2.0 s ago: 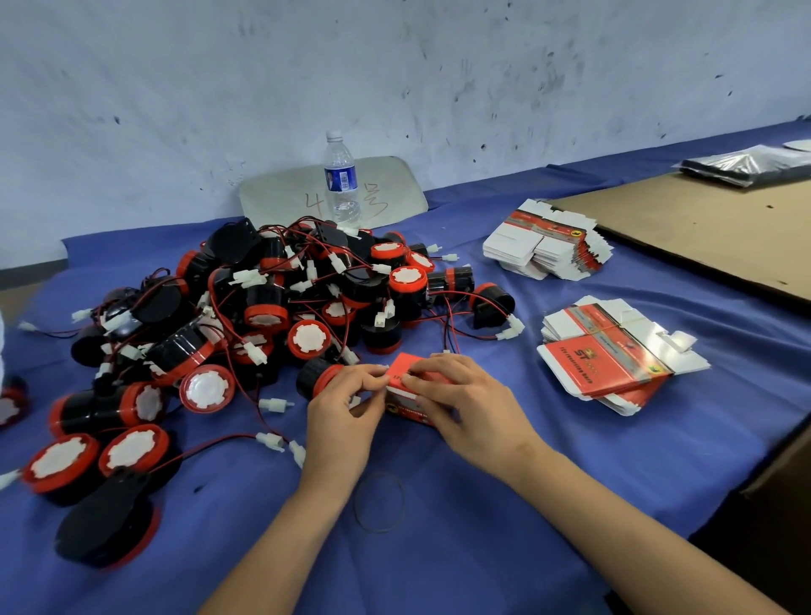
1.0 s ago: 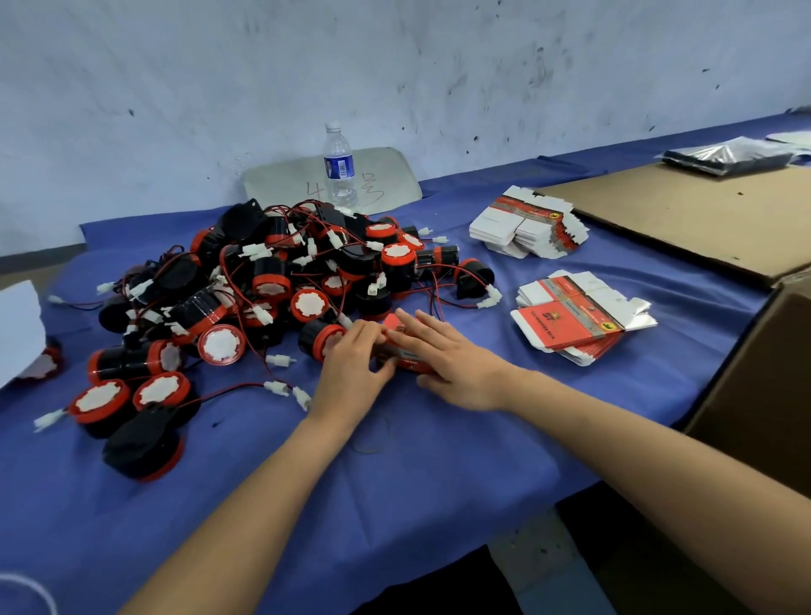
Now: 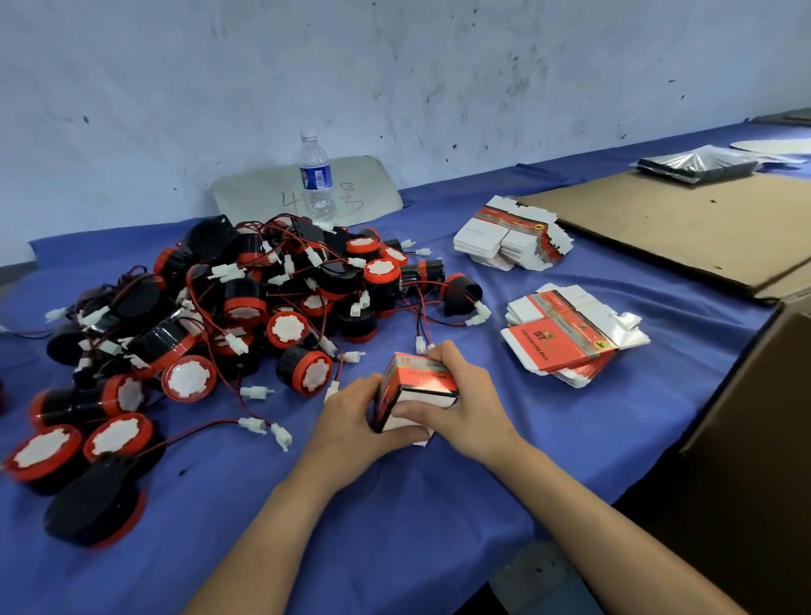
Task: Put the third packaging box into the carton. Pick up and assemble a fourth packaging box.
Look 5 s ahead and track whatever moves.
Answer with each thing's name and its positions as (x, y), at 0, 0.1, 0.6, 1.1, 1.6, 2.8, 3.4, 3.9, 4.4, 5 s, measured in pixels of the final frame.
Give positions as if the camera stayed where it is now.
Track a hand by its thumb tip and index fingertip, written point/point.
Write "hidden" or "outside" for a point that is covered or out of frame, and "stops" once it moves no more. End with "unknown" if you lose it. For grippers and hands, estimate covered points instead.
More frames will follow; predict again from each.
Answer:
red and white packaging box: (413, 393) (419, 381) outside hidden hidden hidden hidden hidden hidden hidden
red and white packaging box: (566, 328) (566, 328) (566, 328) (555, 327) (559, 327) (600, 241) (572, 257) (559, 252) (556, 230) (570, 275)
flat red and white box blank: hidden hidden hidden hidden hidden (552, 310) (564, 311) (546, 312) (528, 311) (528, 311)
left hand: (430, 430)/(406, 397) (426, 418)/(406, 373) (389, 390)/(394, 387) (391, 387)/(396, 399) (389, 389)/(398, 399) (383, 384)/(394, 397) stops
right hand: (390, 409)/(420, 374) (402, 386)/(428, 361) outside (596, 344)/(560, 318) (601, 353)/(562, 316) (641, 177)/(625, 184) (588, 239)/(579, 236) (600, 243)/(592, 241) (600, 240)/(592, 234) (615, 240)/(604, 237)

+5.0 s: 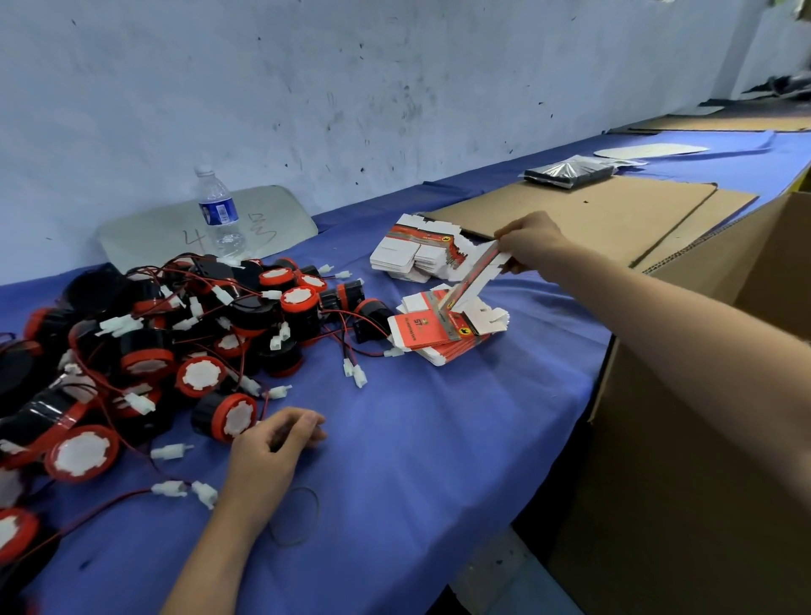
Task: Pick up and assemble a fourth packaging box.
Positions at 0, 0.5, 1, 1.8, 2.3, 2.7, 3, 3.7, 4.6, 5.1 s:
red and white packaging box: (474, 281) (360, 317) (273, 380) (309, 413) (314, 396) (310, 382) (299, 392) (283, 416) (304, 438) (310, 432)
left hand: (309, 416)/(323, 424) (306, 399)/(306, 383) (295, 408)/(264, 379) (324, 421)/(270, 349) (329, 415)/(285, 366) (327, 421)/(295, 385) (308, 416)/(271, 375) (255, 428)/(269, 395) (262, 389)/(288, 402) (289, 394)/(277, 380)
right hand: (506, 246)/(497, 244) (409, 306)/(393, 289) (289, 406)/(293, 363) (341, 393)/(324, 344) (338, 345)/(317, 332) (340, 350)/(320, 320) (327, 366)/(312, 352) (299, 423)/(303, 359) (322, 374)/(306, 336) (311, 372)/(300, 383)

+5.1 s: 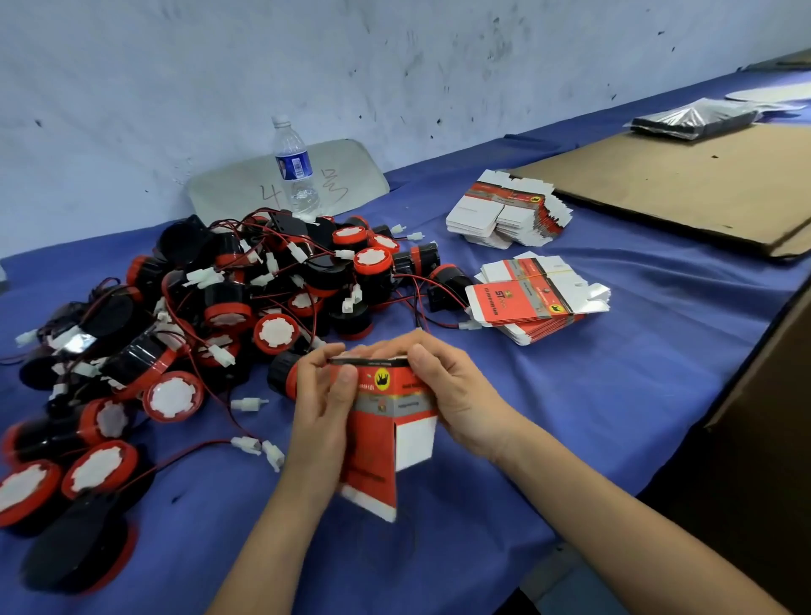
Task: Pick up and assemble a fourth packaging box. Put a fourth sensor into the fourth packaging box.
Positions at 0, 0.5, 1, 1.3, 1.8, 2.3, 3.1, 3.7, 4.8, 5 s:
red and white packaging box: (384, 406) (386, 375) (398, 374) (407, 335) (394, 390) (410, 394) (403, 384) (394, 366) stops
round black and red sensor with wire: (285, 374) (285, 374) (285, 374) (285, 374) (264, 354) (345, 372) (389, 370) (400, 366) (383, 377) (385, 377)
left hand: (363, 363)/(351, 346) (412, 421)/(354, 323) (408, 425)/(361, 330) (352, 386)/(307, 313) (255, 363)/(244, 315) (387, 381)/(324, 326) (416, 391)/(361, 323) (408, 401)/(382, 328) (398, 399)/(410, 377) (400, 397)/(409, 375)
right hand: (391, 343)/(376, 353) (394, 369)/(387, 295) (407, 374)/(388, 315) (399, 369)/(411, 291) (379, 381)/(391, 297) (449, 345)/(469, 267) (391, 367)/(403, 327) (384, 378)/(387, 353) (440, 319)/(436, 312) (427, 332)/(419, 330)

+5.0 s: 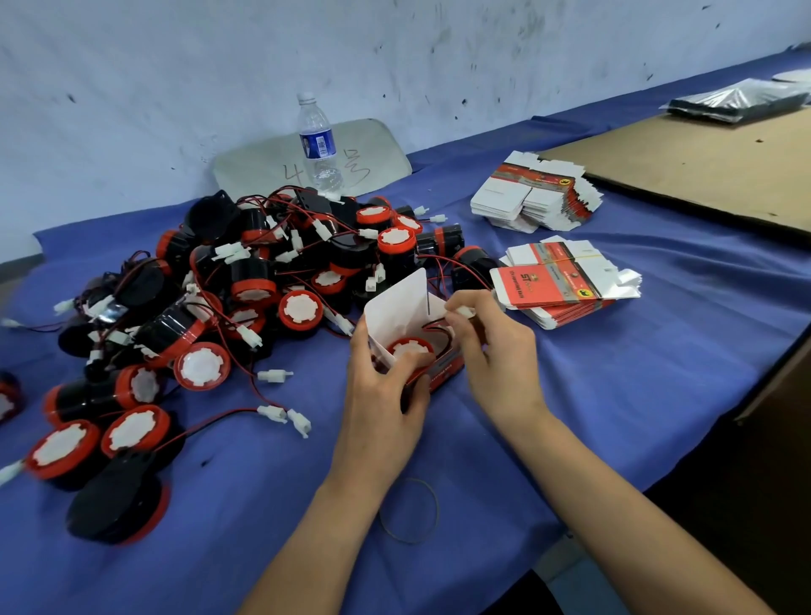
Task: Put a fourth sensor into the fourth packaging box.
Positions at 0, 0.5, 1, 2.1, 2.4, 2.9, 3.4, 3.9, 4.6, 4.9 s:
red and white packaging box: (418, 345) (418, 343) (422, 343) (416, 341) (417, 340) (432, 340) (430, 341) (435, 339) (446, 333) (444, 332)
round black and red sensor with wire: (409, 354) (414, 350) (426, 356) (414, 354) (416, 351) (422, 346) (420, 350) (441, 352) (441, 346) (440, 345)
left hand: (422, 375)/(432, 354) (430, 376)/(436, 344) (438, 383)/(452, 355) (417, 369)/(392, 305) (403, 374)/(397, 314) (417, 383)/(435, 339) (444, 382)/(430, 360) (433, 382)/(441, 322) (462, 399)/(469, 344) (447, 403)/(464, 348)
right hand: (453, 311)/(444, 309) (426, 348)/(393, 301) (443, 338)/(423, 291) (440, 341)/(445, 351) (453, 324)/(439, 319) (463, 310)/(475, 302) (464, 303)/(460, 290) (447, 315)/(471, 297) (461, 323)/(462, 327) (482, 316)/(459, 286)

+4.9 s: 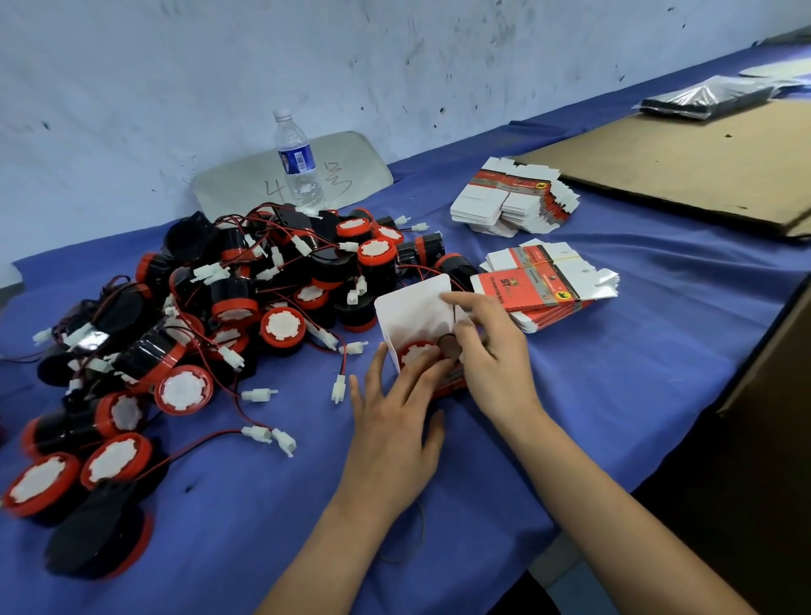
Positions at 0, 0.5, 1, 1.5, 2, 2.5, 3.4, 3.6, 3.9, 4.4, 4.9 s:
red and white packaging box: (424, 342) (422, 345) (418, 343) (419, 345) (419, 344) (418, 343) (431, 350) (430, 351) (425, 353) (427, 358) (434, 364)
left hand: (432, 413)/(446, 357) (435, 411)/(445, 356) (438, 404)/(426, 352) (428, 412)/(437, 352) (427, 410)/(438, 348) (442, 397)/(442, 367) (448, 377)/(457, 340) (441, 383)/(452, 336) (418, 402)/(443, 361) (440, 376)/(439, 345) (473, 391)/(457, 367)
right hand: (461, 325)/(437, 296) (446, 313)/(469, 310) (423, 338)/(418, 326) (433, 325)/(428, 319) (462, 329)/(439, 280) (450, 345)/(453, 298) (457, 320)/(436, 327) (462, 311)/(435, 322) (460, 338)/(433, 328) (446, 346)/(434, 324) (439, 317)/(442, 325)

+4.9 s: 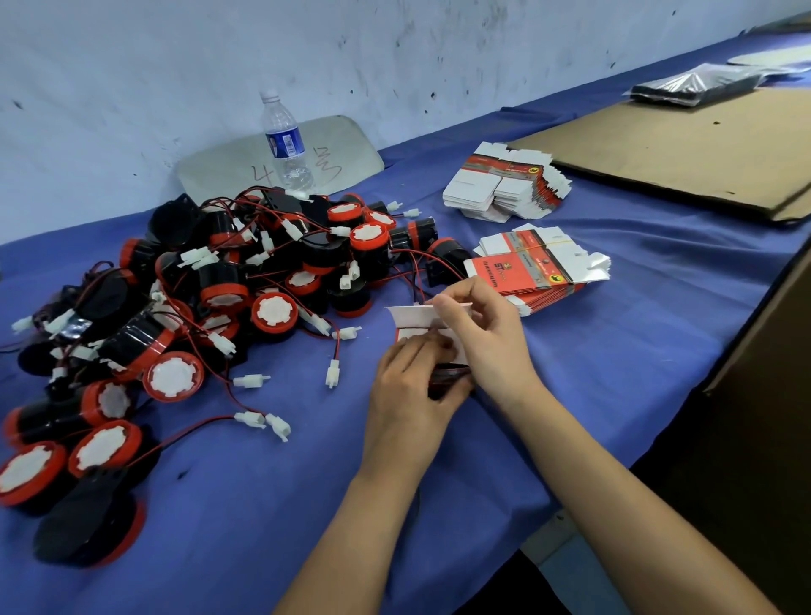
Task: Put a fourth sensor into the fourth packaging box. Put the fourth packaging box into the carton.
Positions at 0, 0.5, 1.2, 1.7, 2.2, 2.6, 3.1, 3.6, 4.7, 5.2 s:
red and white packaging box: (430, 346) (426, 344) (422, 348) (423, 349) (430, 347) (424, 355) (417, 361) outside hidden hidden
flat red and white box blank: (532, 265) (532, 265) (532, 265) (532, 265) (532, 265) (532, 265) (532, 265) (532, 265) (532, 277) (541, 179)
left hand: (468, 373)/(452, 350) (434, 360)/(432, 352) (382, 348)/(391, 331) (377, 364)/(387, 344) (414, 370)/(412, 330) (424, 388)/(398, 325) (439, 391)/(402, 357) (361, 355)/(343, 316) (360, 365)/(365, 332) (361, 367)/(371, 337)
right hand: (434, 299)/(437, 307) (433, 334)/(428, 329) (428, 357)/(412, 335) (436, 355)/(405, 332) (453, 375)/(417, 342) (434, 346)/(417, 326) (386, 386)/(414, 331) outside/(799, 86) (562, 293)/(522, 273) (597, 154)/(565, 145)

